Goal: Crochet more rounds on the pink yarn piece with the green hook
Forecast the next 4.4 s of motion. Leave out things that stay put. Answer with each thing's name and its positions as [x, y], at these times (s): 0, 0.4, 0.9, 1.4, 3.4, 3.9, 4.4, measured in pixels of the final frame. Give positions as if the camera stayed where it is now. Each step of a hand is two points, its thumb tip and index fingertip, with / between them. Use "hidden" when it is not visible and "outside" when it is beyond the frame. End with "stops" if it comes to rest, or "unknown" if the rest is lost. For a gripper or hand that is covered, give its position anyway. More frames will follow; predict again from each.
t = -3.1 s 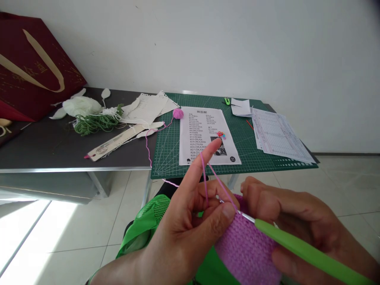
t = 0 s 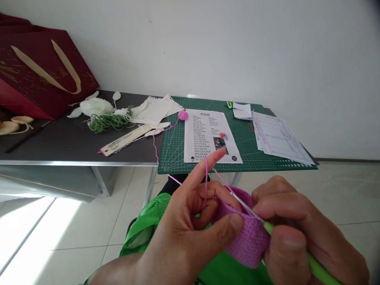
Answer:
pink crochet piece: [245, 231] [252, 246] [253, 245] [253, 241] [253, 232] [241, 220] [228, 183]
green crochet hook: [288, 244] [299, 246] [306, 250] [298, 254] hidden [285, 234] [259, 227]
left hand: [247, 217]/[227, 150] [252, 235]/[238, 151] [253, 232]/[246, 158] [253, 223]/[240, 152] [250, 215]/[242, 160] [247, 203]/[230, 152] [241, 193]/[208, 153]
right hand: [275, 227]/[255, 227] [267, 237]/[259, 245] [295, 268]/[261, 246] [271, 268]/[260, 244] unknown

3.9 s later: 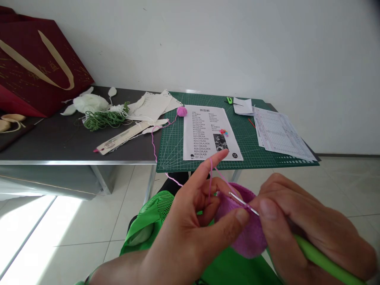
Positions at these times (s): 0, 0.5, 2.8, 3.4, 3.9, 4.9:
pink crochet piece: [245, 224] [229, 183] [236, 216] [244, 207] [251, 243] [238, 234]
green crochet hook: [294, 241] [263, 230] hidden [305, 226] [315, 228] [304, 229]
left hand: [251, 206]/[231, 151] [244, 194]/[208, 150] [221, 172]/[227, 156] [217, 186]/[228, 170] [247, 211]/[231, 234] [239, 204]/[219, 229]
right hand: [253, 202]/[264, 239] [237, 193]/[239, 207] unknown

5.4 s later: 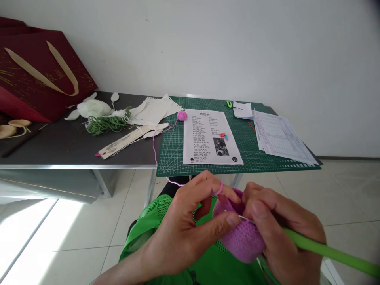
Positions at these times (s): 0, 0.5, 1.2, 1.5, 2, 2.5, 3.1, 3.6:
pink crochet piece: [240, 231] [239, 223] [247, 239] [247, 238] [252, 249] [251, 251] [228, 207] [234, 206]
green crochet hook: [306, 243] [299, 238] [301, 241] [301, 246] [314, 245] [314, 263] [274, 247] [280, 248]
left hand: [238, 221]/[244, 211] [242, 224]/[223, 148] [245, 236]/[233, 157] [245, 227]/[234, 157] [251, 236]/[239, 162] [257, 245]/[242, 164] [236, 208]/[213, 152] [245, 202]/[206, 149]
right hand: [251, 198]/[255, 230] [245, 198]/[253, 225] [240, 207]/[253, 232] [245, 207]/[254, 231] [264, 215]/[269, 246] [269, 228]/[267, 248] [234, 199]/[245, 224] [248, 211]/[261, 244]

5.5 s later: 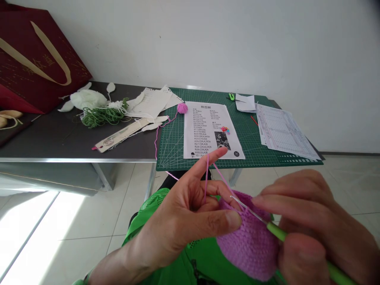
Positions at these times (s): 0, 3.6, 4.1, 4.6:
pink crochet piece: [249, 239] [261, 243] [237, 193] [242, 203]
green crochet hook: [284, 237] [303, 244] [283, 235] [296, 222]
left hand: [246, 223]/[230, 150] [268, 240]/[247, 160] [262, 208]/[216, 146] [259, 209]/[222, 145]
right hand: [286, 234]/[256, 213] [275, 220]/[264, 228] [245, 191]/[255, 224] [275, 194]/[256, 209]

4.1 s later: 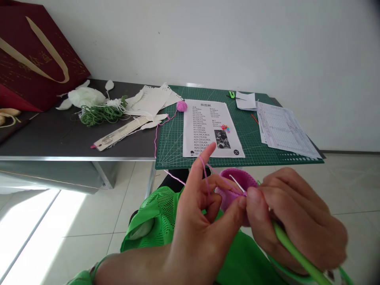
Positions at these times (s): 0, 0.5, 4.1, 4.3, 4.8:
pink crochet piece: [236, 192] [241, 202] [242, 207] [233, 221] [237, 222]
green crochet hook: [282, 235] [296, 221] [301, 242] [297, 243] [295, 245]
left hand: [261, 207]/[215, 144] [259, 208]/[221, 143] [214, 187]/[222, 166] [237, 207]/[221, 150] [244, 227]/[216, 144]
right hand: [244, 190]/[254, 223] [275, 193]/[255, 208] [273, 207]/[255, 217] [261, 204]/[249, 220] [257, 200]/[246, 220]

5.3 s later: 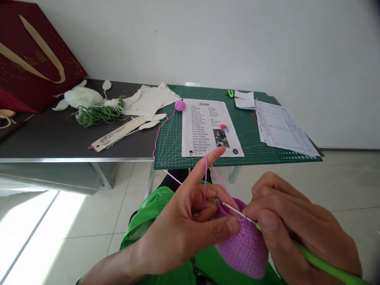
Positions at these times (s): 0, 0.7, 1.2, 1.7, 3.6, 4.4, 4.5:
pink crochet piece: [242, 241] [247, 241] [256, 251] [253, 243] [255, 236] [199, 121] [197, 124]
green crochet hook: [295, 248] [305, 240] [316, 252] [307, 257] [296, 245] [221, 106] [219, 109]
left hand: [244, 226]/[227, 149] [248, 231]/[233, 152] [258, 238]/[245, 157] [262, 236]/[234, 151] [254, 218]/[242, 156] [202, 99]/[208, 100] [198, 101]/[203, 103]
right hand: [259, 205]/[253, 230] [260, 207]/[258, 229] [315, 265]/[270, 252] [279, 236]/[263, 240] [262, 217]/[255, 219] [197, 98]/[197, 94] [196, 101]/[196, 98]

